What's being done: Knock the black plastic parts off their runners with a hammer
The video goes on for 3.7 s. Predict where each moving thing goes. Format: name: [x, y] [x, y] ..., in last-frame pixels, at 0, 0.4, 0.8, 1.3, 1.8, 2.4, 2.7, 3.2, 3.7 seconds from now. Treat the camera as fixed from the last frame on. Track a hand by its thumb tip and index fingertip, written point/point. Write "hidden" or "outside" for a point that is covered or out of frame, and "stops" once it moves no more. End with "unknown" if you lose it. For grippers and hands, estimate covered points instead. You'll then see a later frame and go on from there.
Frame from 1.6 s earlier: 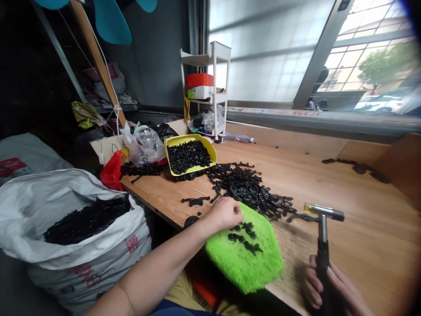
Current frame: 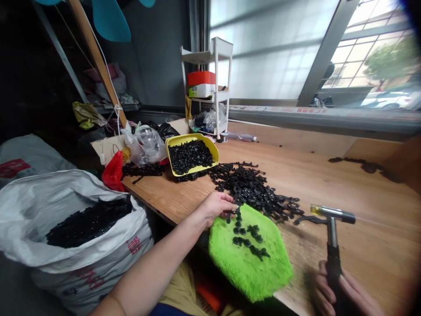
small hammer with black handle and yellow tip: hidden hidden hidden [279, 228] [282, 228] [265, 230] [286, 233] [285, 238] [285, 243]

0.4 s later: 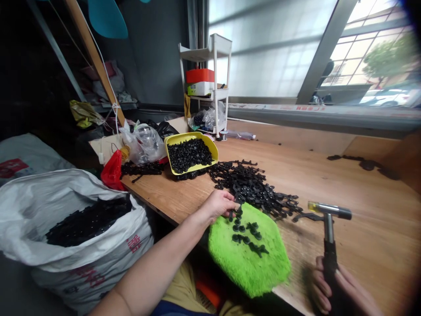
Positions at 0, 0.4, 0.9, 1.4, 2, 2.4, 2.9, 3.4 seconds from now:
small hammer with black handle and yellow tip: hidden hidden [277, 225] [280, 225] [264, 228] [284, 230] [284, 235] [283, 240]

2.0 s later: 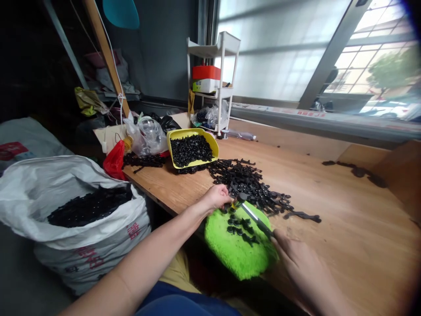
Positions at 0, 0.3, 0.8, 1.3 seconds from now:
small hammer with black handle and yellow tip: [257, 221] [275, 225] [274, 229] [274, 233]
right hand: [274, 239]/[276, 249] [295, 259]/[286, 244] unknown

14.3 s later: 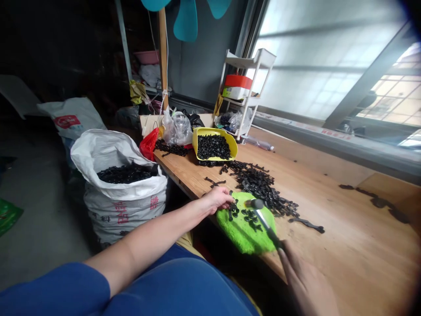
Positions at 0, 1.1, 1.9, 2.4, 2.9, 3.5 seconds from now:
small hammer with black handle and yellow tip: [268, 226] [280, 229] [267, 228] [275, 225] [260, 228] [262, 229]
right hand: [283, 255]/[282, 249] [288, 255]/[285, 261] [278, 251]/[273, 253] [284, 253]/[279, 242] [277, 253]/[276, 250] [273, 248]/[275, 260]

